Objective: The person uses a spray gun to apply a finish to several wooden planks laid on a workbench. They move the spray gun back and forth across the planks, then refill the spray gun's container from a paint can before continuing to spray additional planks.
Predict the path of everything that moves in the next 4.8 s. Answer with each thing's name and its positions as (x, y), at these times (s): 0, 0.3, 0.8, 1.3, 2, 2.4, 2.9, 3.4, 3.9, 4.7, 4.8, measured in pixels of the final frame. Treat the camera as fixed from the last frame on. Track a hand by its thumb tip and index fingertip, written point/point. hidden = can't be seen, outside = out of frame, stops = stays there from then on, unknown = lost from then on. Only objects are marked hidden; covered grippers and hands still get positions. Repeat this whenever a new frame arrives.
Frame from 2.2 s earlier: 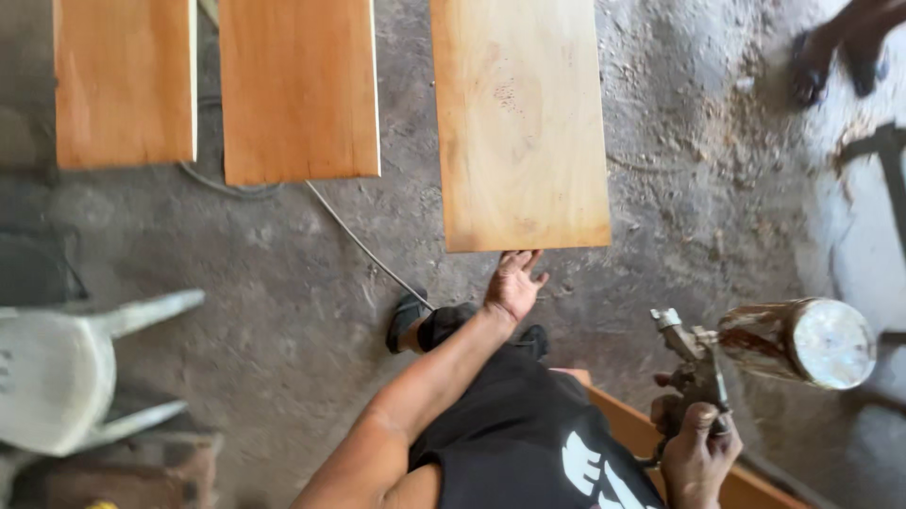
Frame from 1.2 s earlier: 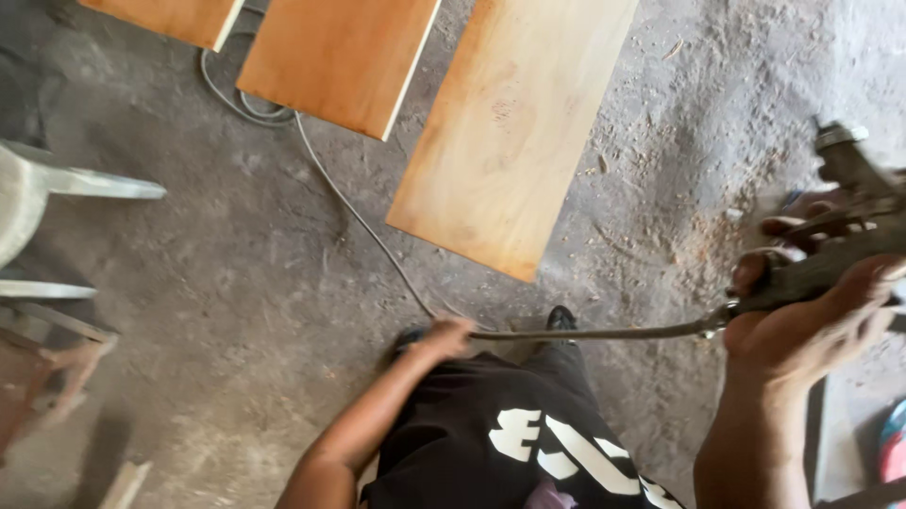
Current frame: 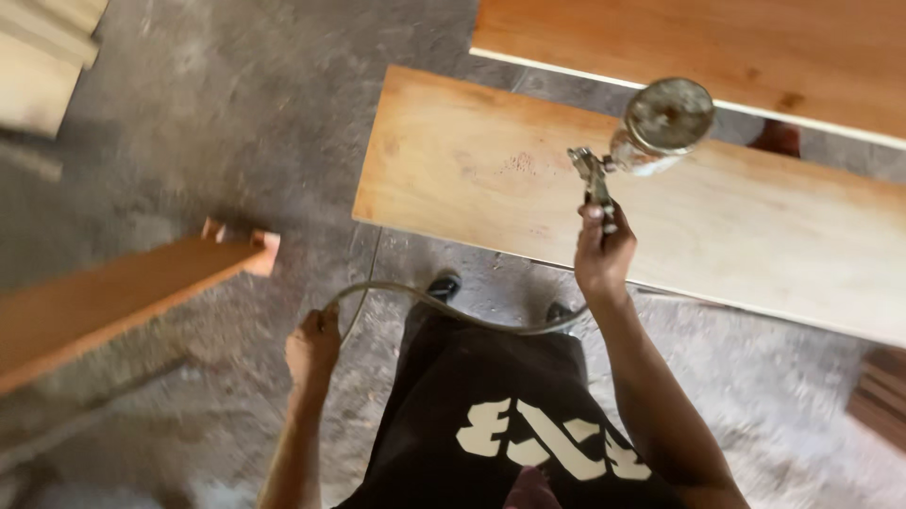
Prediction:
metal spray gun with paint cup: (623, 153) (571, 119) (551, 91) (734, 150) outside outside outside outside outside (837, 148) (782, 136)
gray air hose: (453, 311) (496, 341) (520, 334) (591, 331) (764, 361) (840, 368) outside outside outside (728, 333) (696, 330)
left hand: (335, 307)/(328, 324) (397, 394)/(383, 386) (455, 399)/(447, 392) (550, 344)/(539, 332) (802, 362)/(784, 351) outside/(904, 345) outside outside outside (752, 356)/(735, 350) (708, 363)/(691, 358)
right hand: (593, 207)/(583, 211) (559, 167)/(558, 172) (539, 137)/(547, 147) (704, 188)/(701, 201) outside outside outside outside outside (816, 196)/(812, 209) (768, 186)/(764, 196)

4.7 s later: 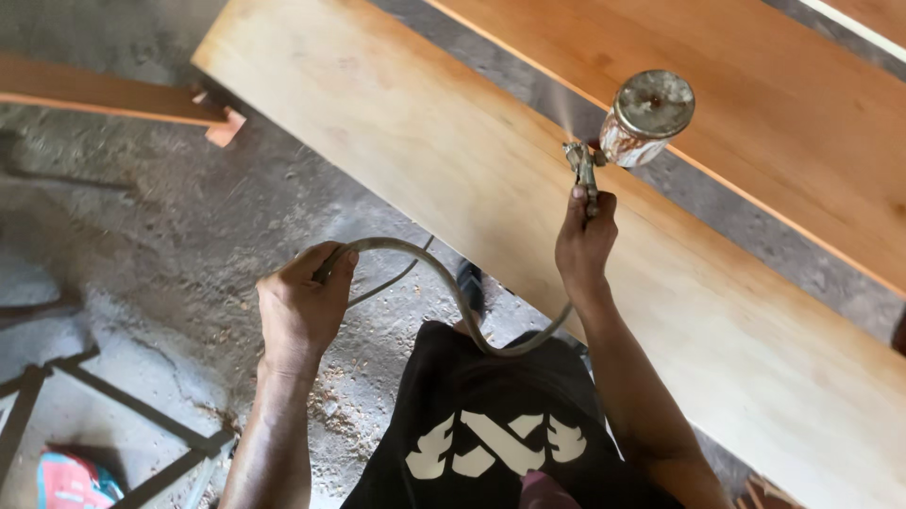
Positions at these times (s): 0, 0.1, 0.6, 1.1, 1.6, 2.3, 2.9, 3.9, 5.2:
metal spray gun with paint cup: (612, 146) (558, 112) outside outside outside outside outside hidden outside
gray air hose: (456, 293) (419, 272) (340, 203) (396, 81) (524, 99) outside outside outside (434, 98)
left hand: (350, 254)/(343, 245) (314, 246)/(309, 240) (248, 216)/(247, 209) (336, 133)/(329, 115) (445, 120)/(442, 104) (884, 296)/(872, 274) outside outside (350, 146)/(342, 123)
right hand: (577, 188)/(584, 207) (530, 157)/(540, 175) (400, 32)/(417, 47) outside outside outside outside outside outside

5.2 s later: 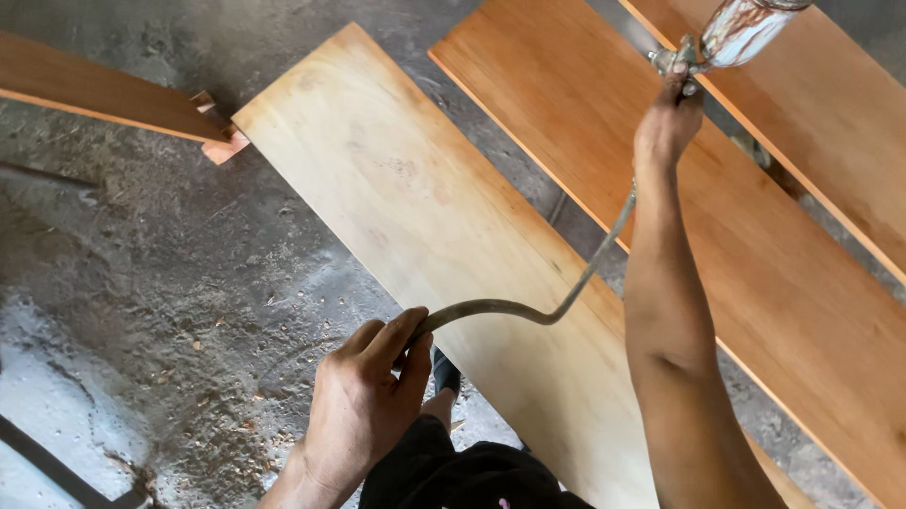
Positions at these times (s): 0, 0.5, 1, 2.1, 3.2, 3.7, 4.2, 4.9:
metal spray gun with paint cup: (708, 49) (604, 45) (536, 339) (391, 299) (302, 273) (397, 425) outside outside
gray air hose: (531, 312) (455, 369) (487, 499) (351, 422) (221, 488) outside outside outside
left hand: (426, 339)/(421, 310) (316, 348)/(316, 329) (499, 463)/(524, 436) (248, 454)/(254, 434) (169, 482)/(170, 468) outside/(238, 504) outside outside
right hand: (686, 47)/(675, 59) (585, 78)/(576, 84) (514, 410)/(516, 386) (352, 369)/(362, 335) (270, 312)/(287, 310) (354, 455)/(381, 446) outside outside

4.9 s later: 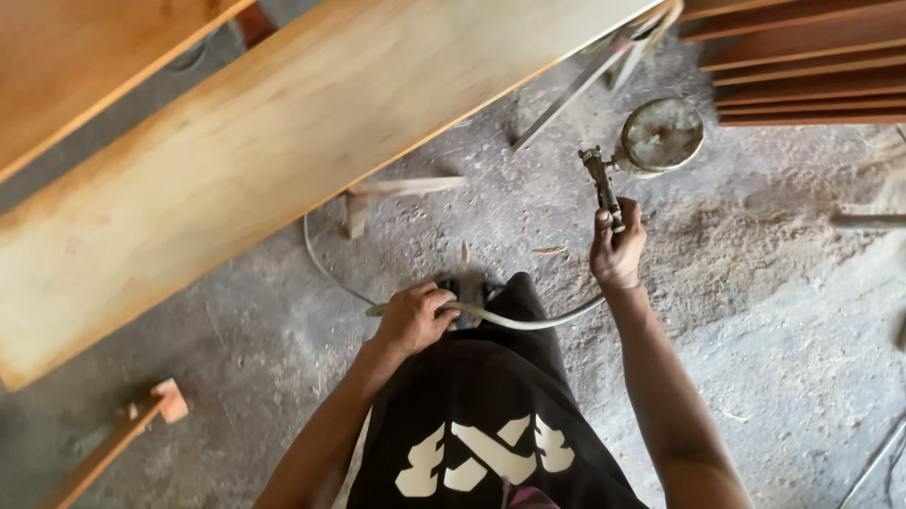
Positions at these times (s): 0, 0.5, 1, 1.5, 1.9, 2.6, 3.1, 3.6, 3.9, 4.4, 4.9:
metal spray gun with paint cup: (626, 158) (807, 56) outside (679, 148) (530, 233) (284, 330) (292, 337) (262, 301) (140, 381) (112, 364) (168, 298)
gray air hose: (524, 324) (637, 241) (720, 170) (597, 257) (509, 312) (377, 394) (368, 396) (332, 413) (287, 432) (209, 436) (243, 370)
left hand: (455, 314)/(453, 300) (556, 233)/(553, 218) (623, 188)/(619, 175) (537, 237)/(531, 221) (456, 306)/(448, 290) (356, 416)/(343, 408) (347, 386)/(334, 395) (300, 400)/(303, 424) (249, 454)/(261, 468) (167, 413)/(117, 413) (204, 336)/(169, 330)
right hand: (603, 212)/(610, 205) (774, 106)/(761, 116) (874, 24)/(854, 38) (665, 183)/(679, 161) (534, 262)/(543, 225) (321, 358)/(313, 332) (344, 351)/(314, 331) (303, 326)/(294, 303) (193, 393)/(183, 371) (179, 368)/(157, 361) (243, 305)/(206, 296)

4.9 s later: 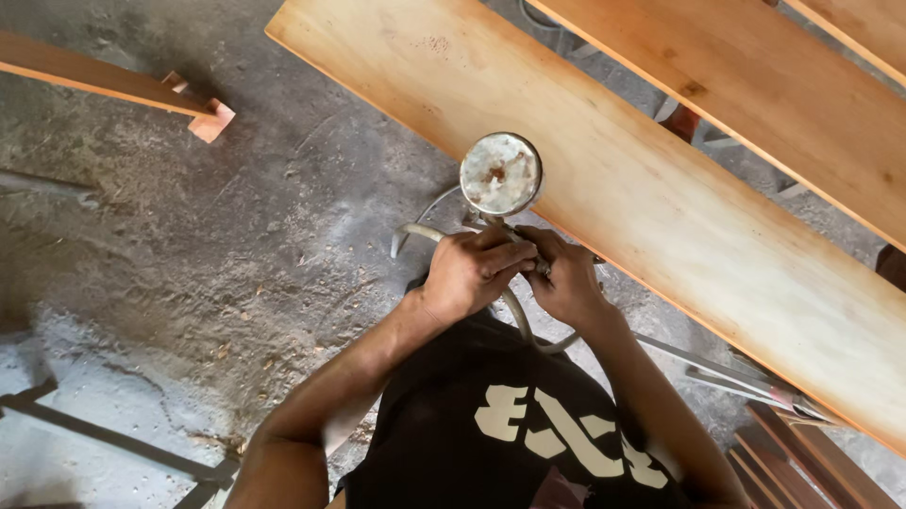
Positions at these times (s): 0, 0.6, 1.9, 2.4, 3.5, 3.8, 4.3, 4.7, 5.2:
metal spray gun with paint cup: (500, 195) outside (625, 68) (806, 223) outside outside (859, 287) (643, 104) outside
gray air hose: (524, 325) (437, 260) (452, 263) (577, 341) outside outside (671, 396) (508, 312) (418, 240)
left hand: (524, 269)/(535, 249) (351, 169)/(340, 152) (379, 156)/(378, 147) (515, 242)/(511, 237) (789, 475)/(794, 461) (771, 449)/(769, 433) (575, 322)/(573, 301) (405, 274)/(401, 261) (328, 283)/(320, 279)
right hand: (523, 262)/(522, 231) (513, 44)/(506, 63) (626, 75)/(600, 119) (800, 233)/(757, 259) outside outside (846, 301)/(808, 321) (639, 122)/(616, 148) outside

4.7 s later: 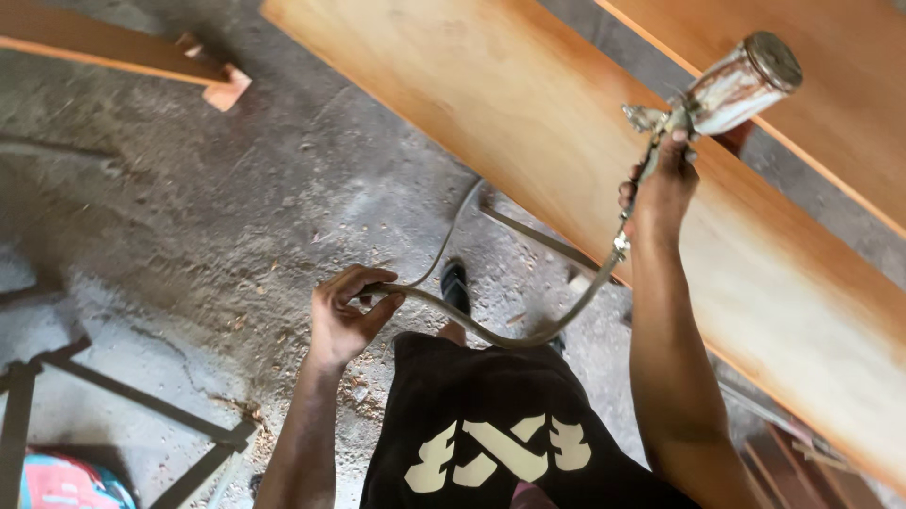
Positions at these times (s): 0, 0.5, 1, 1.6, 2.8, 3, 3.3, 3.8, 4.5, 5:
metal spray gun with paint cup: (694, 107) outside (595, 25) (889, 313) outside outside (862, 337) (622, 90) outside (737, 224)
gray air hose: (507, 342) (416, 253) (483, 317) (658, 449) outside outside (640, 449) (472, 338) (436, 296) (557, 411)
left hand: (398, 292)/(394, 278) (318, 295)/(309, 290) (386, 287)/(380, 272) (593, 353)/(595, 334) (733, 494)/(735, 473) (666, 426)/(669, 408) (554, 350)/(556, 332) (367, 273)/(357, 264) (345, 274)/(341, 272) (500, 313)/(500, 297)
right hand: (685, 130)/(654, 156) outside (593, 40)/(572, 70) (872, 330)/(827, 346) outside outside (830, 356)/(795, 368) (609, 119)/(586, 140) (470, 2)/(458, 39) (717, 247)/(684, 269)

